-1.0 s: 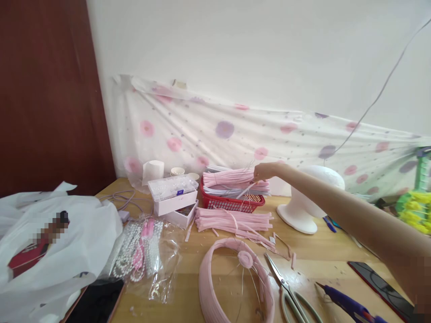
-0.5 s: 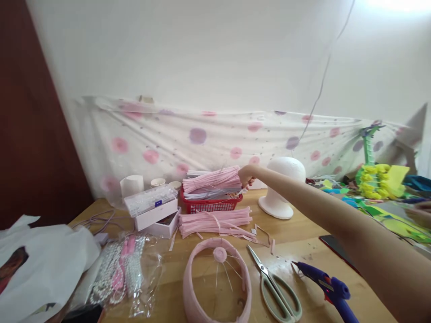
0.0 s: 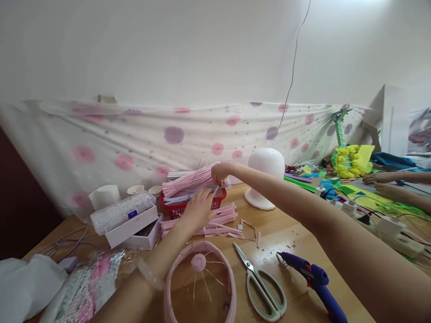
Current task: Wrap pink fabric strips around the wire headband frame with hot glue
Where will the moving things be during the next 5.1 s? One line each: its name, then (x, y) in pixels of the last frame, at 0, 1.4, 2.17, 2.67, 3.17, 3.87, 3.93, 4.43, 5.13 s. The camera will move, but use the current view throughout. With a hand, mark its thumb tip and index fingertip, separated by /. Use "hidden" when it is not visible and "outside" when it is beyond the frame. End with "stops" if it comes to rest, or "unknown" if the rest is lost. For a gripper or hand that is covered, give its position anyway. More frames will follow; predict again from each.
blue hot glue gun: (308, 272) (308, 272) (313, 278) (311, 273) (310, 271) (308, 268) (306, 265) (319, 264) outside
long translucent glue stick: (215, 190) outside outside outside outside outside outside outside outside
left hand: (215, 210)/(215, 198) (196, 202)/(197, 201) (334, 303)/(339, 322) (338, 309)/outside unknown
right hand: (209, 187)/(209, 185) outside/(374, 252) (339, 258)/(325, 255) (323, 256)/(313, 247) (333, 257)/(328, 247) (293, 262)/(299, 273) (292, 263)/(298, 275) (304, 257)/(309, 278) outside

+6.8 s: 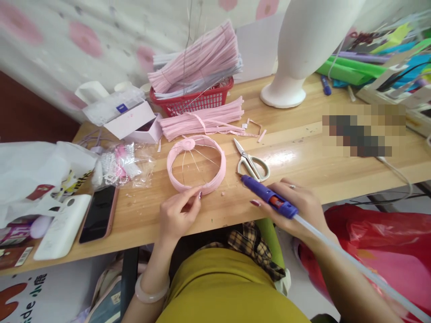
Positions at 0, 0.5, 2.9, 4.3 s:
blue hot glue gun: (271, 196) (305, 158) (297, 129) (297, 129)
long translucent glue stick: (360, 267) (392, 210) hidden hidden
left hand: (197, 196)/(202, 189) (193, 196)/(197, 191) (176, 130)/(175, 132) (187, 130)/(189, 127)
right hand: (253, 201)/(264, 199) (291, 152)/(288, 165) unknown

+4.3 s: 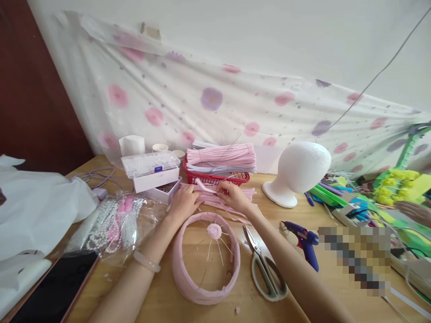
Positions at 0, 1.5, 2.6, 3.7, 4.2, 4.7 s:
single pink fuzzy strip: (207, 188) outside outside (278, 318) hidden hidden
left hand: (199, 200)/(201, 197) (169, 293)/(166, 308) outside (150, 290)/(145, 284) (173, 283)/(178, 286) (175, 287)/(180, 296)
right hand: (216, 193)/(217, 195) outside outside (272, 317)/outside unknown

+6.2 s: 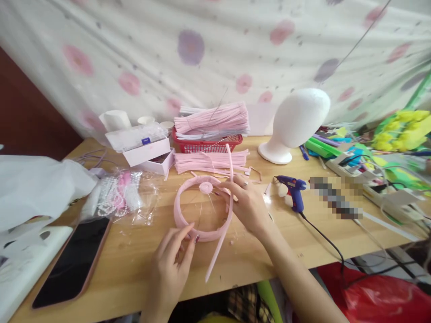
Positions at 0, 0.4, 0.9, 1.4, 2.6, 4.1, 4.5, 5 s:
single pink fuzzy strip: (228, 215) (227, 228) (256, 225) (238, 224) (304, 216) (308, 200) (235, 262) (259, 300)
thin metal wire: (200, 218) (201, 218) (202, 217) (203, 216) (202, 219) (183, 222) hidden hidden
left hand: (190, 239)/(194, 229) (188, 239)/(194, 231) (189, 242)/(195, 234) (189, 241)/(194, 234) (190, 243)/(195, 229) (179, 232)/(174, 225) (202, 267)/(201, 256) (227, 306)/(217, 289)
right hand: (219, 190)/(217, 188) (221, 190)/(216, 193) (222, 187)/(225, 194) (215, 191)/(216, 192) (255, 173)/(255, 195) (303, 200)/(299, 178) (259, 279)/(234, 276) (231, 285)/(228, 294)

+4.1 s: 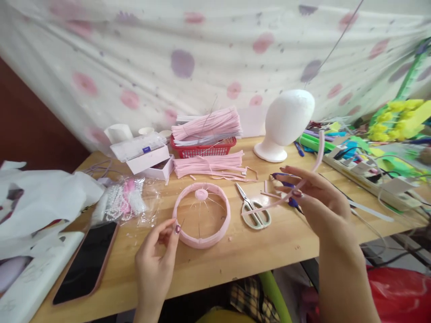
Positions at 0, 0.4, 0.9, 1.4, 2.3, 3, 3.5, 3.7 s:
single pink fuzzy strip: (293, 192) (228, 251) (250, 284) (265, 255) (274, 289) (276, 280) stops
left hand: (178, 230)/(174, 224) (195, 253)/(197, 247) (218, 285)/(212, 275) (198, 272)/(207, 260) (209, 302)/(217, 301) (216, 299)/(225, 305) (216, 302)/(228, 308) (214, 303)/(225, 307)
right hand: (289, 192)/(284, 173) (252, 267)/(229, 265) (227, 274)/(225, 283) (215, 290)/(220, 299) (233, 316)/(205, 304) (242, 302)/(214, 303) (246, 306)/(211, 308) (243, 306)/(211, 310)

